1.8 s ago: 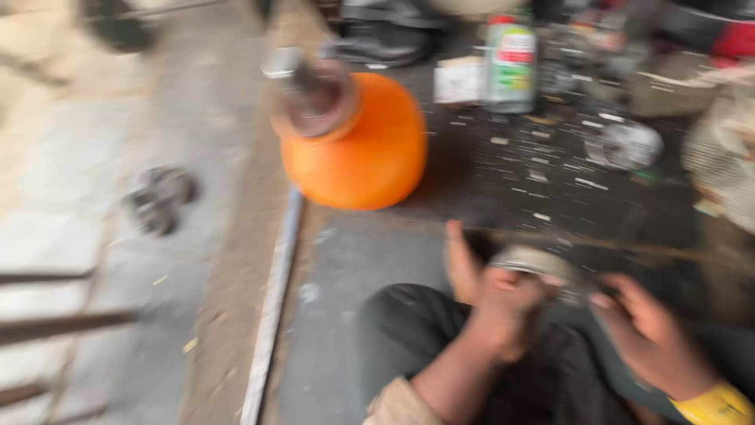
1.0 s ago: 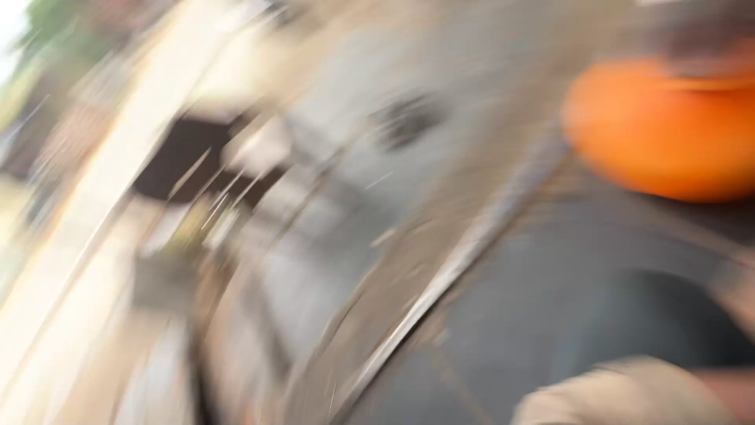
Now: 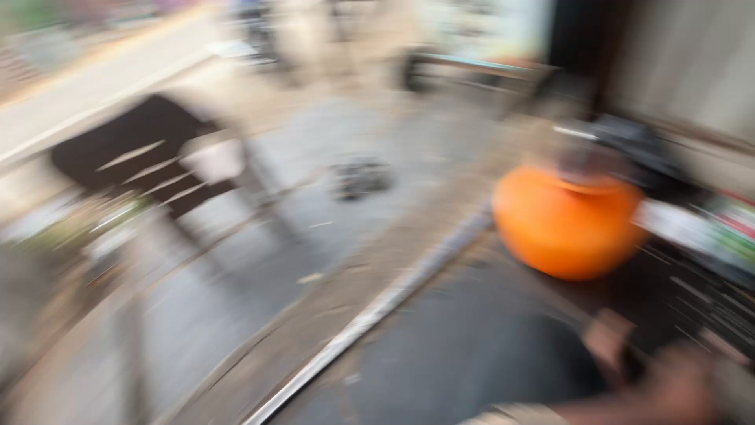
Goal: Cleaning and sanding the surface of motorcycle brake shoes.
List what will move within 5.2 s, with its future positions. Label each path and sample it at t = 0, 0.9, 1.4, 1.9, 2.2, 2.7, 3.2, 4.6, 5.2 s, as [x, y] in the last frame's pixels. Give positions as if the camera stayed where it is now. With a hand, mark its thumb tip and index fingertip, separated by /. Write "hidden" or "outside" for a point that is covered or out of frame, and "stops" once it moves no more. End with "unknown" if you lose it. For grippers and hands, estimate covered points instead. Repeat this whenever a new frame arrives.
curved metal brake shoe: hidden outside outside outside outside [660, 420] [650, 423] outside [669, 418]
flat metal file blade: hidden outside [720, 417] [711, 403] [698, 400] [696, 402] [681, 418] outside outside
left hand: [450, 182]/[422, 175] [672, 389]/outside [663, 393]/outside [659, 368]/[702, 406] [648, 365]/[691, 407] [647, 357]/[689, 395] [640, 363]/[683, 394] [640, 380]/outside [654, 360]/[696, 408]
right hand: [684, 356]/[673, 350] outside outside [721, 417]/outside [707, 412]/outside [705, 417]/[704, 420] [689, 423]/outside outside outside

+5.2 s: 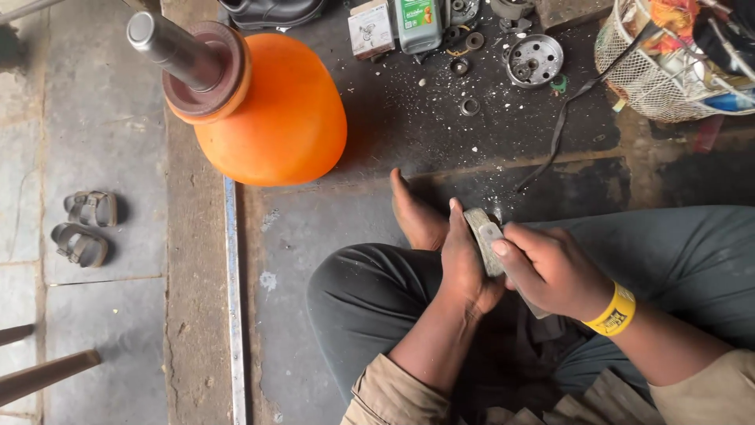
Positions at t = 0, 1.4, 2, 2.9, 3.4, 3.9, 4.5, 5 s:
curved metal brake shoe: [484, 240] [481, 238] [487, 242] [477, 234] [477, 238] [477, 234] [503, 257] [503, 264]
flat metal file blade: [510, 267] [494, 247] [493, 240] [489, 250] [487, 235] [486, 255] [519, 252] [515, 253]
left hand: [449, 204]/[492, 216] [451, 208]/[495, 211] [457, 217]/[494, 222] [445, 217]/[485, 215] [449, 221]/[491, 215] [446, 219]/[484, 218] [474, 219]/[507, 238] [474, 224]/[507, 237]
right hand: [496, 246]/[511, 260] [493, 244]/[505, 250] [492, 243]/[507, 250] [490, 253]/[504, 261] [487, 234]/[503, 242] [487, 259]/[505, 265] [504, 219]/[522, 232] [501, 234]/[503, 237]

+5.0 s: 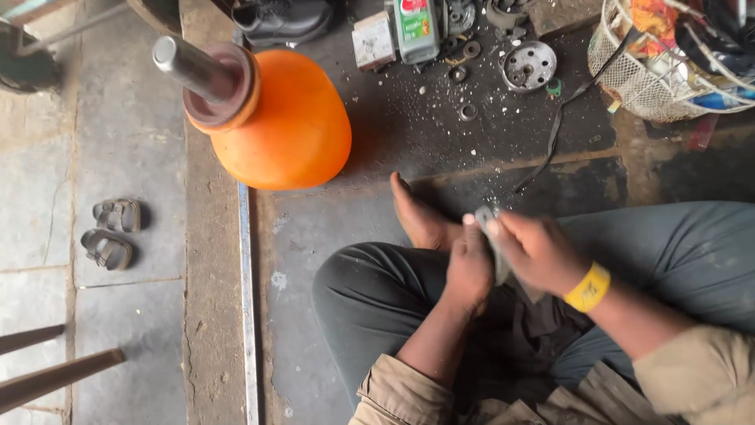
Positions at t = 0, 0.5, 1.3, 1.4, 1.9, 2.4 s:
curved metal brake shoe: [498, 257] [502, 264] [515, 270] [508, 268] [488, 253] [473, 234]
flat metal file blade: [505, 246] [514, 254] [521, 254] [518, 256] [485, 233] [497, 229]
left hand: [469, 219]/[502, 232] [477, 222]/[501, 241] [488, 230]/[516, 240] [483, 229]/[514, 231] [456, 214]/[495, 220] [440, 207]/[474, 211]
right hand: [491, 228]/[494, 231] [493, 227]/[510, 238] [494, 222]/[495, 232] [491, 227]/[501, 236] [486, 230]/[499, 236] [500, 248]/[499, 241]

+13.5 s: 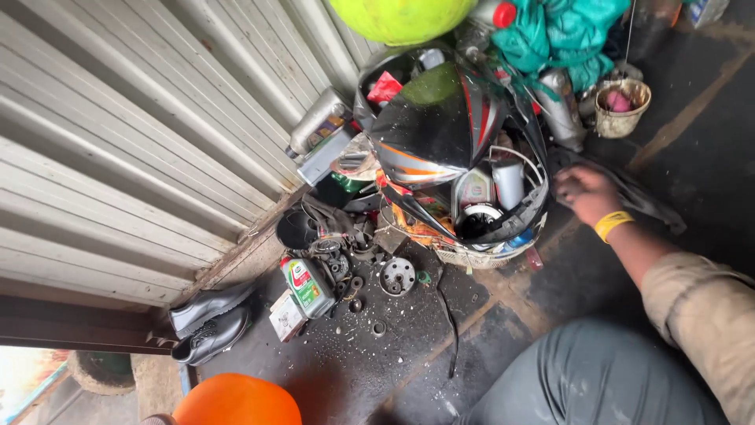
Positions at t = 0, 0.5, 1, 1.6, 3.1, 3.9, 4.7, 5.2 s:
purple and pink toothbrush: hidden hidden hidden hidden outside [419, 415] [415, 395] outside
right hand: [565, 188]/[557, 179] [575, 178]/[573, 180] [569, 195]/[563, 195] [537, 202]/[538, 211] outside outside [424, 396]/[434, 394] [420, 421]/[429, 410]

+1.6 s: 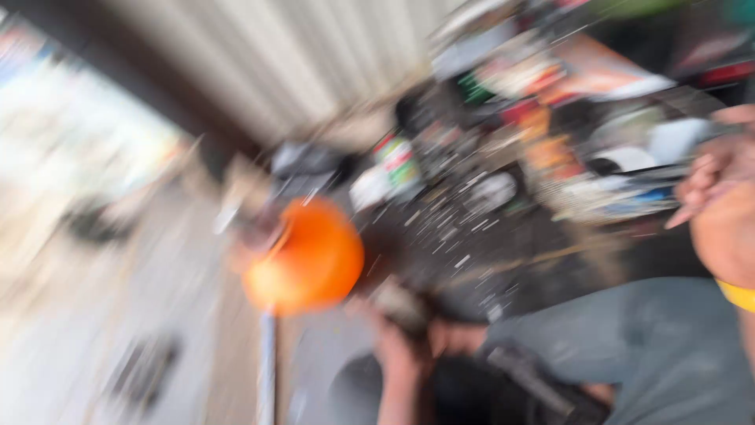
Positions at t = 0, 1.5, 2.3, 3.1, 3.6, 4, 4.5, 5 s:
curved metal brake shoe: [403, 307] [427, 331] [454, 350] [448, 311] [451, 314] [456, 314] [444, 307] [448, 310]
purple and pink toothbrush: hidden [466, 322] [495, 298] [498, 282] [478, 310] [478, 305] [470, 298] [477, 292]
left hand: [374, 265]/[420, 266] [410, 290]/[433, 333] [437, 298]/[472, 340] [395, 313]/[466, 289] [407, 306]/[482, 296] [412, 306]/[478, 292] [404, 306]/[461, 287] [408, 305]/[458, 287]
right hand: [716, 167]/[708, 178] [482, 315]/[475, 307] [478, 330]/[466, 317] [509, 284]/[515, 289] [493, 303]/[505, 299] [482, 301]/[498, 294] [481, 295]/[503, 294] [483, 293]/[505, 296]

